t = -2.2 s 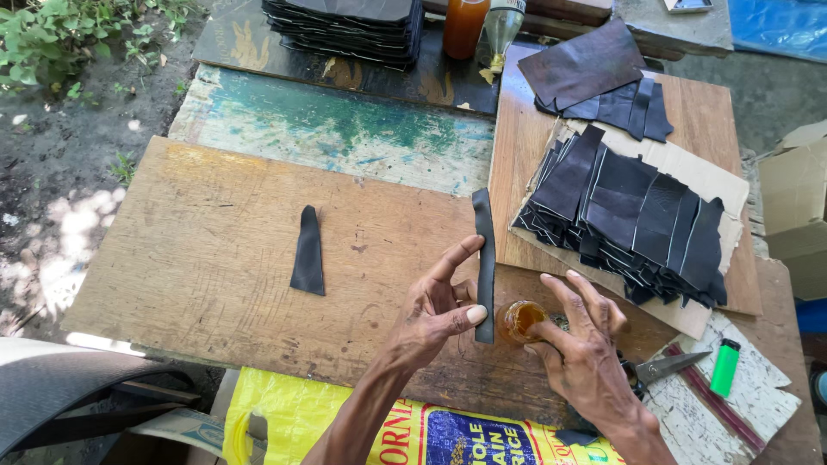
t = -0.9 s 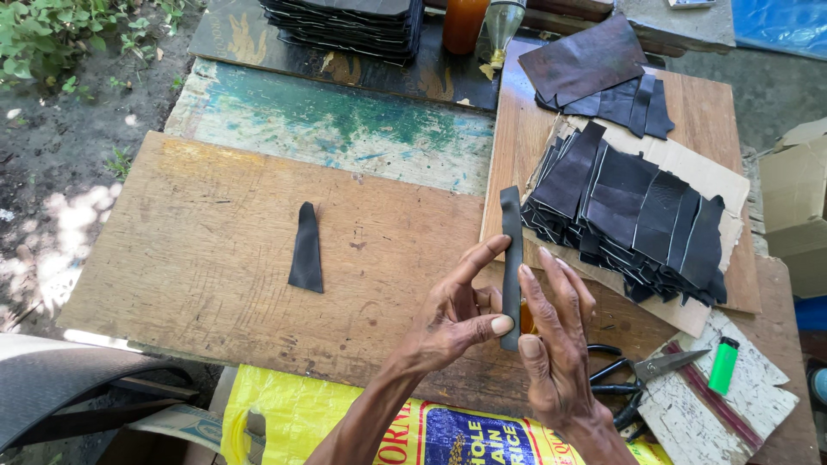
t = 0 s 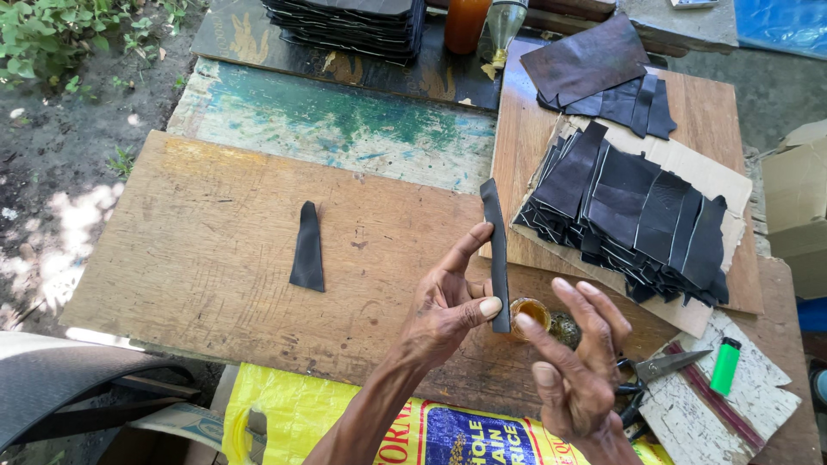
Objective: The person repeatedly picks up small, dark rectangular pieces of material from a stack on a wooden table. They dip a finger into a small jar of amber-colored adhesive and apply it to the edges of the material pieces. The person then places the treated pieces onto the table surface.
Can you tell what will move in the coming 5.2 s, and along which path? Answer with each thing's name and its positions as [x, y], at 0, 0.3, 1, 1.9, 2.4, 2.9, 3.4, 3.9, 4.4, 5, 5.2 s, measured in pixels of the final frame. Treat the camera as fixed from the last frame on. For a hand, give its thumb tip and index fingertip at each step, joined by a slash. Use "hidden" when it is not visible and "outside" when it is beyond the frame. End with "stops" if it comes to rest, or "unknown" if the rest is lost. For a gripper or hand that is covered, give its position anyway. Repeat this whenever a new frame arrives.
narrow black leather strip: [498, 257] [509, 273] [432, 278] [359, 228] [363, 248] [336, 234] [329, 235] [353, 245] stops
black rectangular leather piece with diagonal seam: [623, 198] [623, 198] [623, 198] [623, 198] [623, 198] [623, 198] [623, 198] [623, 198] [623, 198] [643, 204] [647, 204]
left hand: [497, 306]/[486, 228] [500, 325]/[499, 240] [421, 333]/[425, 257] [359, 280]/[317, 213] [391, 371]/[378, 318] [321, 306]/[327, 278] [320, 310]/[332, 276] [405, 261]/[407, 250] [644, 201]/[658, 144] [627, 209]/[654, 153] [626, 204]/[671, 150]
right hand: [539, 365]/[523, 322] [558, 341]/[537, 288] [592, 300]/[588, 248] [397, 263]/[427, 222] [352, 202]/[348, 151] [334, 190]/[337, 139] [365, 153]/[363, 105] [773, 141]/[790, 114] [682, 247]/[733, 196] [674, 243]/[745, 187] [677, 242]/[761, 186]

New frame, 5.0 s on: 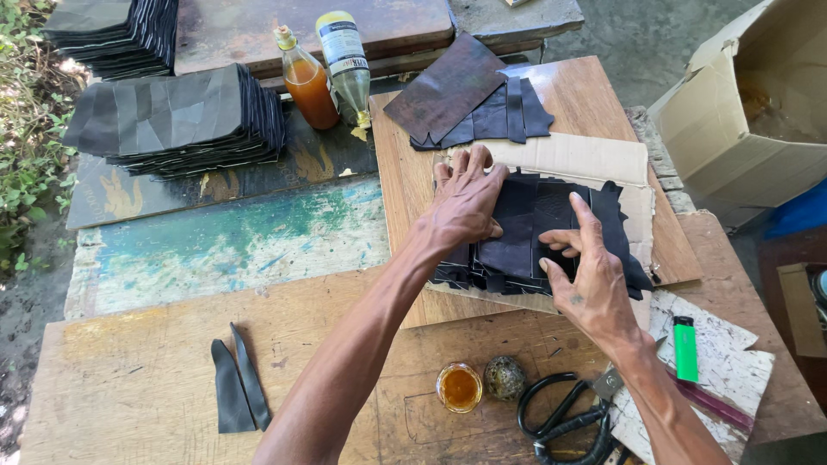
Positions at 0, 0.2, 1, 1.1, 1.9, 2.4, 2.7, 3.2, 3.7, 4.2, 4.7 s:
black rectangular leather piece with diagonal seam: [513, 226] [512, 228] [388, 356] [389, 370] [381, 382] [388, 390] [404, 406] [405, 401] [405, 396] [391, 387] [392, 391]
left hand: [497, 237]/[501, 175] [493, 234]/[507, 172] [389, 354]/[378, 310] [387, 370]/[379, 328] [389, 397]/[374, 346] [393, 406]/[380, 346] [406, 434]/[395, 350] [408, 424]/[397, 343] [407, 421]/[395, 339] [394, 410]/[379, 330] [387, 420]/[386, 332]
right hand: [543, 264]/[578, 193] [544, 263]/[590, 189] [494, 406]/[454, 389] [492, 400]/[458, 388] [487, 414]/[452, 405] [468, 408]/[457, 408] [429, 422]/[430, 346] [428, 426]/[412, 352] [426, 425]/[415, 349] [421, 456]/[416, 399] [437, 420]/[418, 360]

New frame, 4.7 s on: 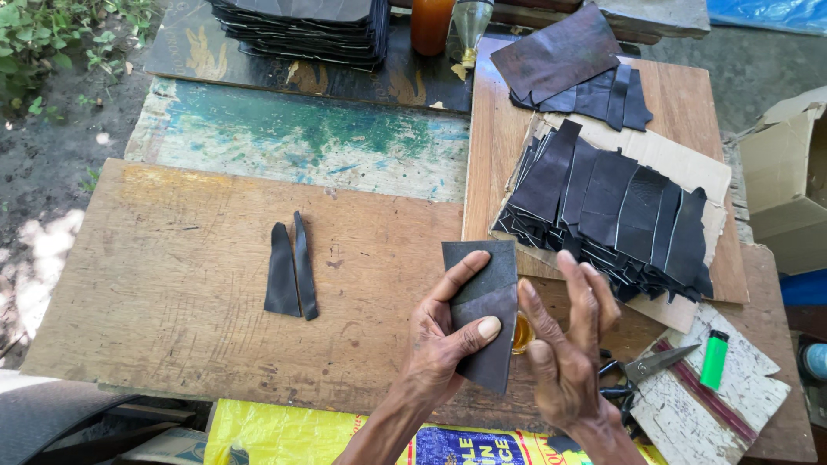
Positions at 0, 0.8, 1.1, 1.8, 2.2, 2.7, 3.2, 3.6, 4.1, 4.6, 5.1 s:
black rectangular leather piece with diagonal seam: [482, 313] [490, 324] [491, 323] [496, 328] [480, 298] [469, 285] [462, 274] [468, 274] [462, 270] [489, 307] [444, 276]
left hand: [497, 328]/[487, 259] [504, 338]/[497, 267] [505, 339]/[499, 267] [508, 349]/[503, 275] [501, 312]/[480, 244] [502, 317]/[462, 232] [493, 311]/[474, 251] [501, 316]/[481, 245] [498, 310]/[474, 242] [508, 357]/[504, 280] [447, 275]/[413, 221]
right hand: [542, 340]/[525, 288] [553, 338]/[535, 282] [574, 330]/[539, 288] [582, 311]/[545, 268] [534, 364]/[520, 299] [530, 370]/[515, 319] [524, 363]/[516, 349] [519, 362]/[522, 311] [512, 365]/[513, 328] [546, 340]/[529, 274] [552, 372]/[519, 347]

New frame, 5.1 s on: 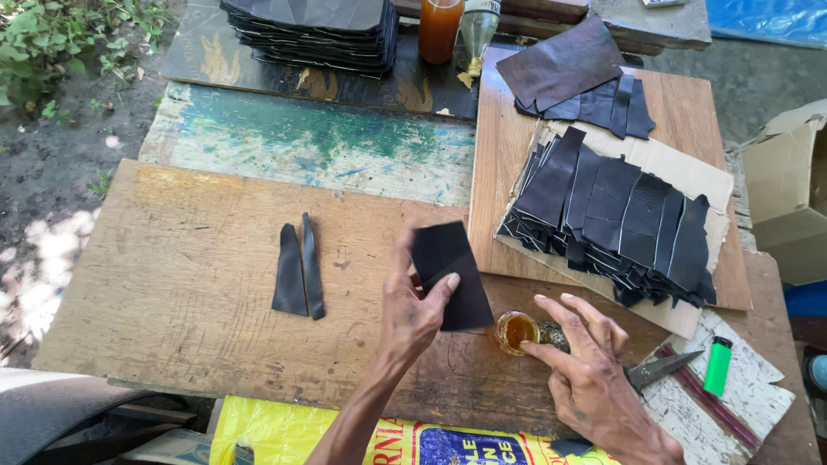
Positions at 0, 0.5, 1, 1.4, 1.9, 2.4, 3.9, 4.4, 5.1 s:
black rectangular leather piece with diagonal seam: [451, 276] [407, 290] [464, 299] [462, 311] [493, 328] [489, 318] [484, 305] [475, 295] [480, 293]
left hand: [454, 276]/[421, 222] [385, 287]/[382, 265] [442, 325]/[424, 286] [465, 352]/[465, 296] [496, 371]/[499, 301] [493, 361]/[495, 293] [492, 346]/[488, 280] [484, 333]/[479, 273] [494, 332]/[483, 270]
right hand: [557, 376]/[524, 350] [558, 362]/[524, 349] [551, 363]/[521, 341] [550, 357]/[529, 350] [537, 329]/[535, 270] [539, 344]/[528, 299] [536, 363]/[521, 316] [521, 344]/[516, 339] [523, 339]/[522, 277]

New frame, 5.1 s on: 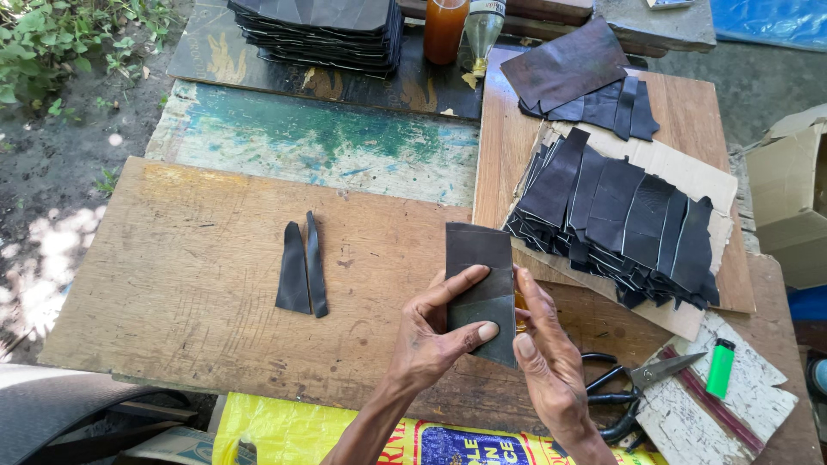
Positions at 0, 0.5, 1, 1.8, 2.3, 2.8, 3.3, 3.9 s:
black rectangular leather piece with diagonal seam: [481, 293] [483, 293] [477, 284] [483, 304] [449, 285] [457, 284] [456, 279] [469, 277]
left hand: [495, 333]/[484, 270] [498, 333]/[487, 271] [491, 323]/[480, 264] [483, 343]/[488, 277] [455, 321]/[452, 263] [468, 324]/[460, 263] [473, 318]/[460, 257] [488, 319]/[472, 255]
right hand: [524, 339]/[523, 277] [523, 338]/[525, 277] [515, 360]/[515, 296] [529, 353]/[522, 290] [555, 343]/[521, 304] [556, 340]/[530, 321] [545, 339]/[522, 335] [514, 343]/[506, 299]

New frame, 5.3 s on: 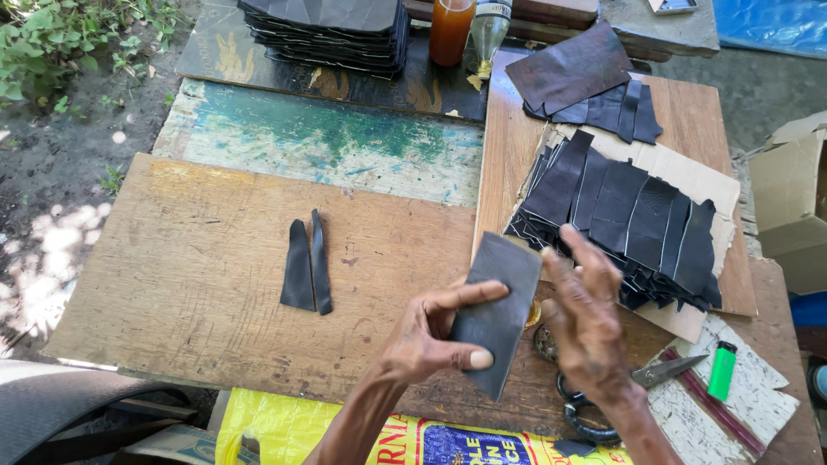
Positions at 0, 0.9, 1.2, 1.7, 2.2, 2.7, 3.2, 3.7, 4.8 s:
black rectangular leather piece with diagonal seam: [495, 314] [394, 293] [372, 264] stops
dark rectangular leather piece: [616, 207] [616, 207] [616, 207] [616, 207] [616, 207] [616, 207] [616, 207] [638, 207] [677, 169]
left hand: [486, 362]/[496, 287] [375, 271]/[392, 196] [354, 241]/[374, 189] [349, 231]/[376, 197] [346, 234]/[378, 202] [344, 233]/[388, 199] [560, 211]/[570, 188] [629, 224]/[643, 184] [672, 148]/[680, 109]
right hand: [547, 298]/[546, 258] [557, 331]/[553, 288] [565, 347]/[533, 326] [558, 337]/[534, 325] [555, 339]/[529, 327] [559, 336]/[534, 316] [562, 332]/[548, 320] [573, 334]/[564, 328] [700, 263]/[774, 212]

